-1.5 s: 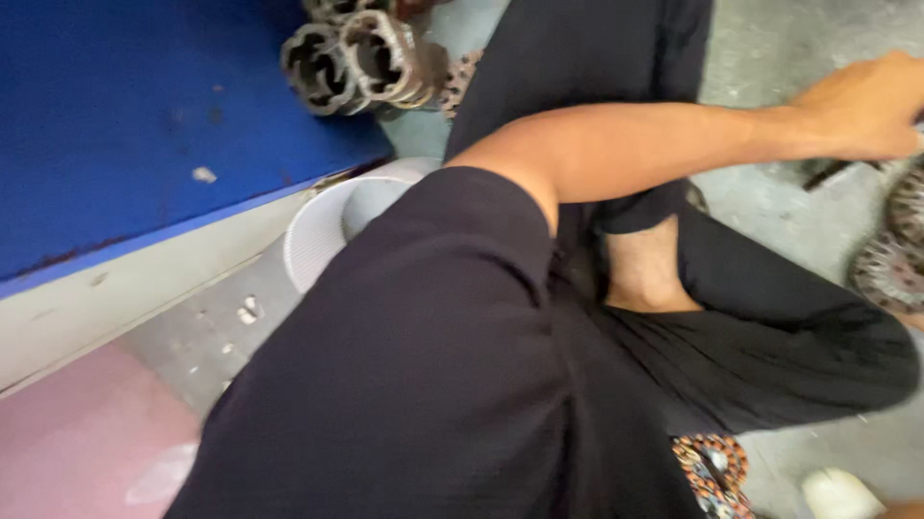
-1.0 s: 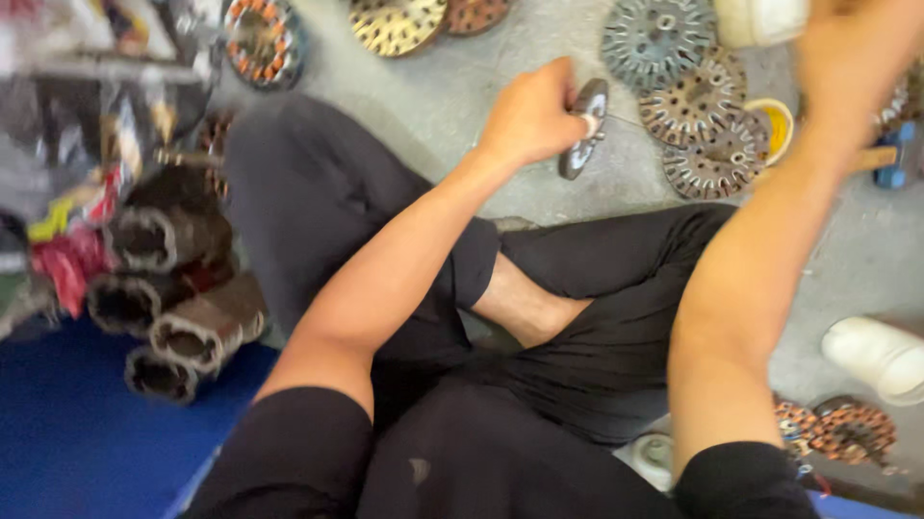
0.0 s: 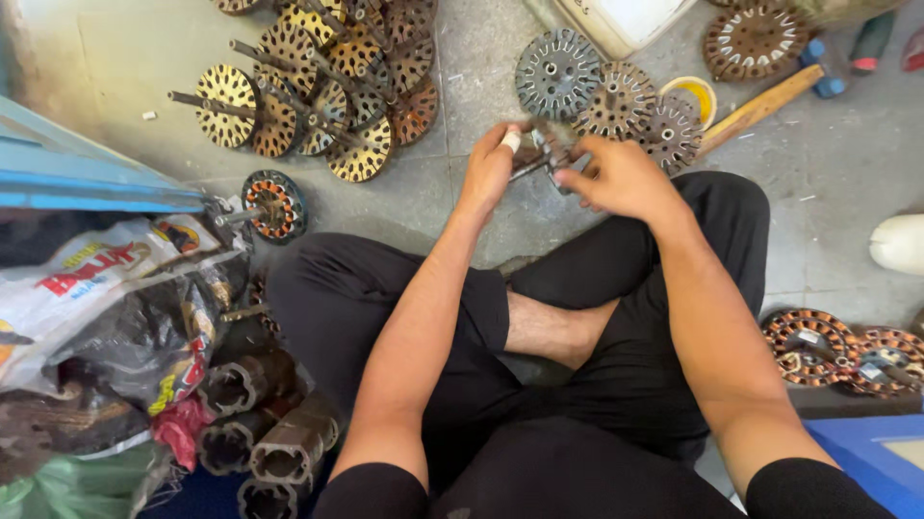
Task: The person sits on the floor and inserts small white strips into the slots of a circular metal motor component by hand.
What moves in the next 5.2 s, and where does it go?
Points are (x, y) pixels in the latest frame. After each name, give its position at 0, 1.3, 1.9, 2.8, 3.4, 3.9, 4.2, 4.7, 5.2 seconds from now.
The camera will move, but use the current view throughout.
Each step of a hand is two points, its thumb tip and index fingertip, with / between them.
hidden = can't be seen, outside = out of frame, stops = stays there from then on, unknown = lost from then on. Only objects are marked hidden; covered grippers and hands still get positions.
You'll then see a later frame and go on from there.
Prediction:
slotted metal stator lined with white strips: (550, 156) (564, 113) stops
rusty brown slotted stator with shaft: (414, 112) (414, 112) (420, 132) (518, 187) (510, 191) (508, 191) (507, 191) (521, 202) (521, 202)
bunch of small white strips: hidden hidden hidden hidden hidden hidden hidden (580, 109) (593, 178)
left hand: (515, 129)/(528, 128) (555, 141)/(538, 105) (471, 82)/(465, 70) (503, 122)/(500, 113) (499, 122)/(495, 117) (496, 121)/(492, 116) (500, 117)/(494, 110) (561, 143)/(561, 117) (544, 164)/(544, 148)
right hand: (558, 175)/(570, 160) (523, 194)/(521, 178) (459, 94)/(446, 99) outside unknown

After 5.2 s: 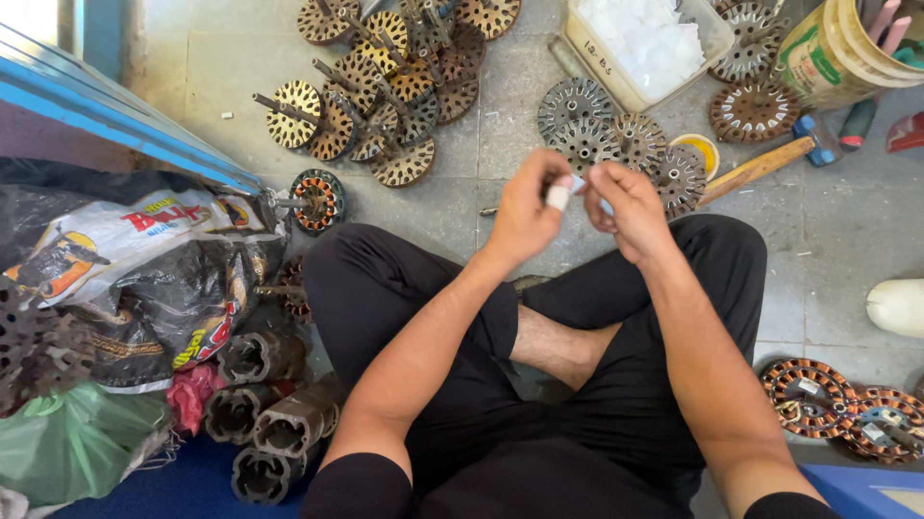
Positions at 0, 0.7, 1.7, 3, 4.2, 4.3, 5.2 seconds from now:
bunch of small white strips: (606, 206) (604, 193) (579, 196) hidden hidden hidden (587, 193)
left hand: (563, 186)/(565, 171) (556, 180)/(558, 172) (524, 190)/(531, 175) (518, 189)/(520, 185) (508, 205)/(517, 186) (508, 205)/(517, 186) (532, 206)/(536, 181)
right hand: (598, 169)/(582, 187) (574, 177)/(578, 174) (547, 190)/(549, 177) (537, 203)/(535, 192) (537, 205)/(535, 196) (538, 205)/(535, 197) (556, 200)/(555, 190)

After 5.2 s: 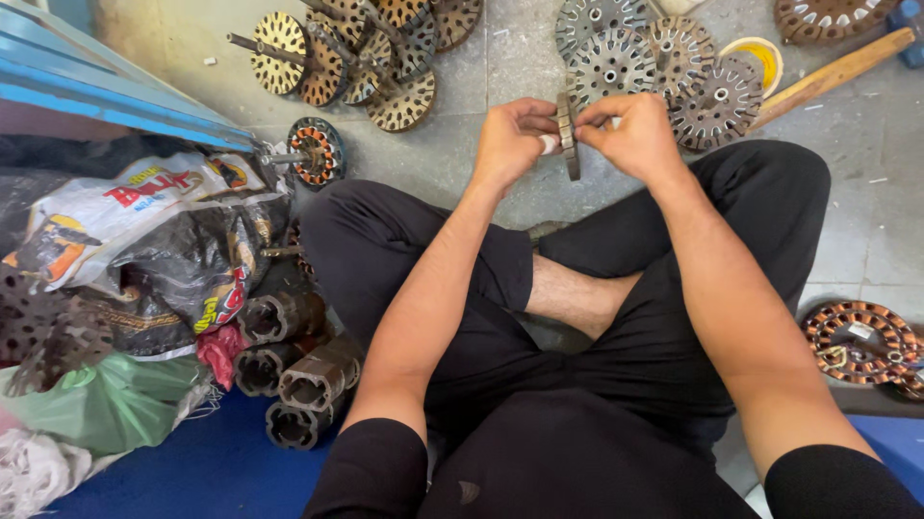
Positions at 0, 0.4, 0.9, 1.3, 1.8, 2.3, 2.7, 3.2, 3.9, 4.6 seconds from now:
rusty brown slotted stator with shaft: (567, 136) (581, 135) (577, 137) (583, 136) (571, 137) (559, 134) (554, 122) (559, 136) (557, 130) (555, 128)
bunch of small white strips: (615, 123) (634, 121) (632, 126) (639, 124) (622, 132) (599, 138) (605, 129) (628, 108) (624, 110) (616, 112)
left hand: (551, 140)/(556, 111) (571, 138)/(571, 107) (563, 132)/(568, 111) (565, 128)/(573, 108) (553, 128)/(558, 106) (549, 115)/(552, 93) (576, 114)/(576, 105) (564, 107)/(571, 86) (570, 105)/(571, 95) (552, 106)/(549, 89)
right hand: (578, 133)/(577, 121) (596, 132)/(597, 121) (594, 139)/(592, 128) (599, 138)/(599, 127) (588, 142)/(583, 127) (591, 95)/(569, 101) (612, 71)/(571, 83) (580, 100)/(586, 92) (584, 104)/(590, 98) (581, 107)/(583, 89)

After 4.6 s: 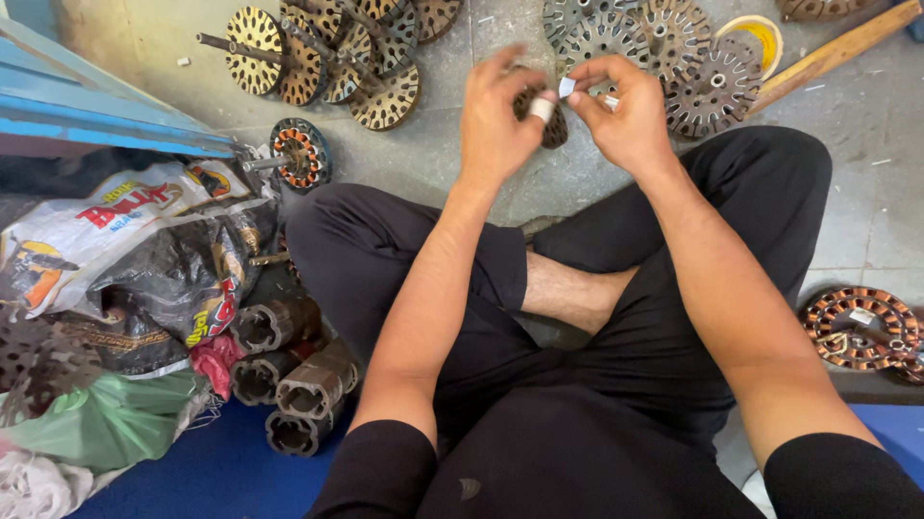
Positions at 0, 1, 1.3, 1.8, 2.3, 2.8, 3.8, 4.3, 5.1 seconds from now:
rusty brown slotted stator with shaft: (546, 121) (545, 135) (550, 135) (549, 136) (547, 136) (559, 133) (554, 149) stops
bunch of small white strips: (609, 101) (597, 120) (594, 126) hidden hidden hidden (603, 126) (614, 114) (618, 105)
left hand: (542, 99)/(538, 81) (530, 109)/(529, 113) (526, 113)/(530, 110) (519, 135)/(528, 111) (522, 133)/(530, 111) (537, 131)/(545, 109) (571, 106)/(570, 102) (543, 82)/(546, 80) (562, 95)/(561, 85)
right hand: (572, 97)/(574, 78) (550, 131)/(550, 117) (555, 131)/(558, 120) (553, 136)/(552, 125) (552, 137)/(549, 126) (571, 131)/(570, 120) (615, 64)/(567, 87) (610, 79)/(600, 88) (577, 92)/(585, 83)

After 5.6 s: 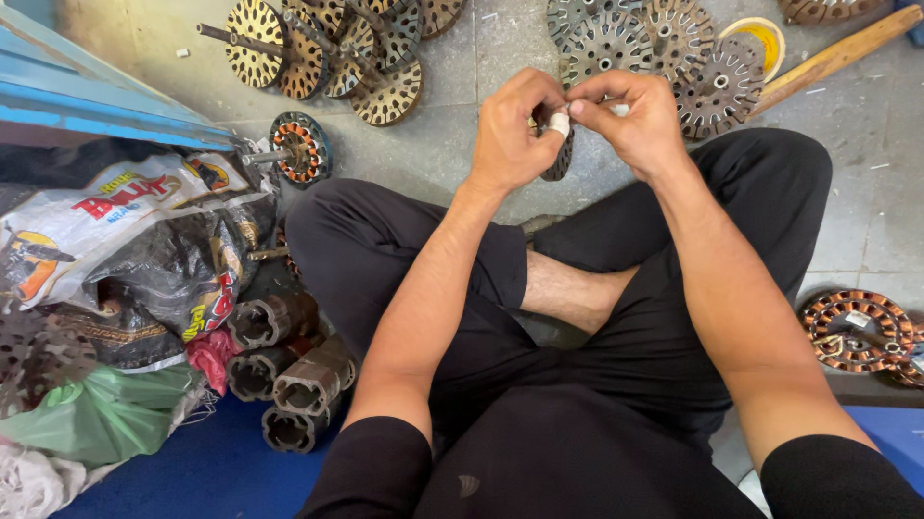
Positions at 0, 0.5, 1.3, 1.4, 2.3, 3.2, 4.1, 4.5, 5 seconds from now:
bunch of small white strips: (619, 110) hidden hidden hidden hidden (598, 141) (609, 117) (621, 103) (612, 108)
left hand: (556, 114)/(555, 108) (540, 96)/(530, 105) (540, 109)/(531, 111) (536, 111)/(532, 110) (522, 137)/(530, 107) (584, 141)/(582, 134) (541, 101)/(538, 77) (560, 99)/(559, 91) (553, 114)/(554, 105)
right hand: (574, 108)/(574, 93) (561, 119)/(563, 103) (563, 132)/(564, 112) (560, 131)/(562, 121) (557, 134)/(555, 125) (616, 58)/(555, 84) (564, 117)/(568, 101) (577, 97)/(583, 89) (571, 110)/(578, 105)

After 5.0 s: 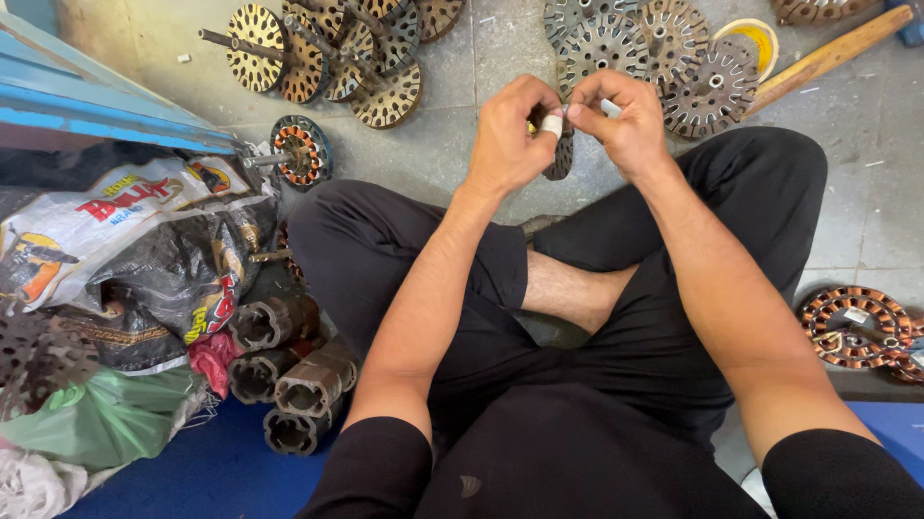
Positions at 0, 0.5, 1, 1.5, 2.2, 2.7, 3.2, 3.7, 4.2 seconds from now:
bunch of small white strips: (609, 108) (608, 107) hidden hidden hidden (587, 136) (594, 140) hidden hidden
left hand: (551, 115)/(552, 106) (545, 93)/(529, 91) (527, 116)/(533, 111) (528, 114)/(532, 110) (524, 133)/(530, 109) (569, 133)/(573, 120) (579, 138)/(573, 128) (563, 106)/(558, 85) (557, 100)/(558, 94)
right hand: (568, 111)/(575, 105) (574, 106)/(577, 90) (556, 129)/(553, 119) (560, 131)/(562, 120) (554, 136)/(554, 126) (610, 66)/(551, 83) (609, 64)/(550, 85) (581, 97)/(582, 89) (576, 96)/(580, 87)

